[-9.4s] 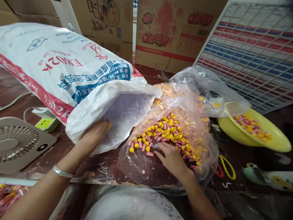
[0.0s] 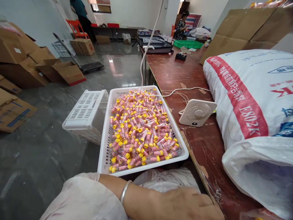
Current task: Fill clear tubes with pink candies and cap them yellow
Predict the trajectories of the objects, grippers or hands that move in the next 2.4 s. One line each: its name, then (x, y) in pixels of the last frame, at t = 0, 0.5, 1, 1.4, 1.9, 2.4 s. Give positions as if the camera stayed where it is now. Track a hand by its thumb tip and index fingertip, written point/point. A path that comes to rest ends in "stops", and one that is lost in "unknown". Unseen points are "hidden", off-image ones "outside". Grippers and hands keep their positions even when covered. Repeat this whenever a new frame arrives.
clear plastic tube: hidden hidden hidden hidden (196, 195) (187, 209)
left hand: outside (145, 157)/(146, 157) (124, 140)/(125, 142) (137, 133)/(134, 132) outside/(207, 204) outside/(187, 212)

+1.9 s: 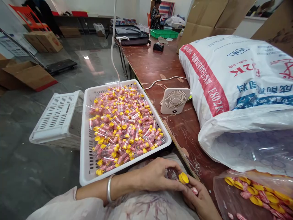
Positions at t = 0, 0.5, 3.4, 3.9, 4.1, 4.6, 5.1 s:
clear plastic tube: (175, 175) (170, 189) hidden hidden hidden (238, 202) (234, 203)
left hand: (187, 193)/(184, 180) (174, 205)/(171, 191) unknown
right hand: (181, 185)/(179, 189) (173, 189)/(181, 197) unknown

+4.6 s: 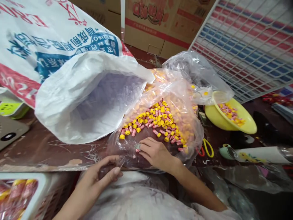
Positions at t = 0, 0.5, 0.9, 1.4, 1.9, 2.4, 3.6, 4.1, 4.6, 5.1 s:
clear plastic tube: (115, 166) (118, 166) (121, 167) (120, 166) (120, 165) (120, 165) hidden hidden (126, 164) (133, 159)
right hand: (140, 151)/(139, 152) (181, 123)/(182, 122) (146, 131)/(147, 136) (137, 138)/(138, 134) (152, 130)/(150, 129) (145, 131)/(148, 127) (209, 83)/(209, 86) (213, 72)/(212, 76) (164, 141)/(163, 138) (142, 155)/(146, 151)

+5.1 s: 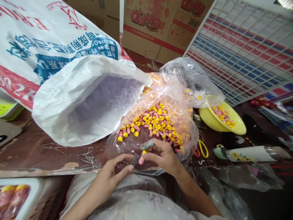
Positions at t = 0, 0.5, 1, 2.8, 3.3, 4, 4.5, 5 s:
pink candy with yellow cap: (142, 158) (133, 154) (126, 154) hidden hidden hidden hidden hidden
clear plastic tube: hidden hidden hidden hidden hidden (107, 121) (122, 149) (108, 119)
pink candy with yellow cap: hidden hidden hidden hidden hidden (143, 131) (125, 141) (110, 117)
left hand: (135, 165)/(137, 158) (136, 160)/(136, 159) (131, 154)/(132, 144) unknown
right hand: (140, 156)/(144, 152) (133, 155)/(134, 150) (130, 174)/(132, 147) (131, 148)/(136, 148) (136, 139)/(133, 138) (148, 132)/(148, 129) (121, 154)/(126, 138) (149, 135)/(153, 127)

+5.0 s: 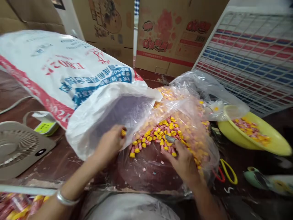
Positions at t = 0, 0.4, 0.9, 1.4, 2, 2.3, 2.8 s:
clear plastic tube: (122, 134) (112, 128) (125, 166) (131, 169) (128, 167) hidden hidden
pink candy with yellow cap: (124, 133) (113, 127) (126, 163) (132, 165) (125, 166) hidden hidden
clear plastic tube: hidden hidden (140, 155) (142, 162) (134, 176) hidden hidden
pink candy with yellow cap: hidden hidden (155, 152) (145, 168) (134, 183) hidden hidden
left hand: (124, 137)/(126, 135) (119, 129)/(116, 130) (139, 164)/(140, 153) (146, 166)/(144, 169) (144, 169)/(138, 174) (102, 136)/(107, 128) (117, 134)/(119, 132)
right hand: (161, 152)/(165, 144) (173, 153)/(174, 152) (160, 155)/(162, 150) (141, 179)/(147, 158) (143, 175)/(149, 149) (161, 151)/(160, 150) (164, 156)/(160, 156)

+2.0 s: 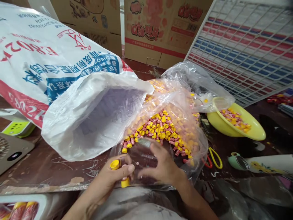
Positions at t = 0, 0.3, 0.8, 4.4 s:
large white printed sack: (66, 76) (66, 76) (66, 76) (12, 65)
left hand: (136, 165)/(129, 170) (89, 135)/(94, 126) (106, 131)/(108, 128) (60, 149)/(48, 138)
right hand: (135, 171)/(140, 144) (154, 145)/(152, 144) (157, 150)/(153, 150) unknown

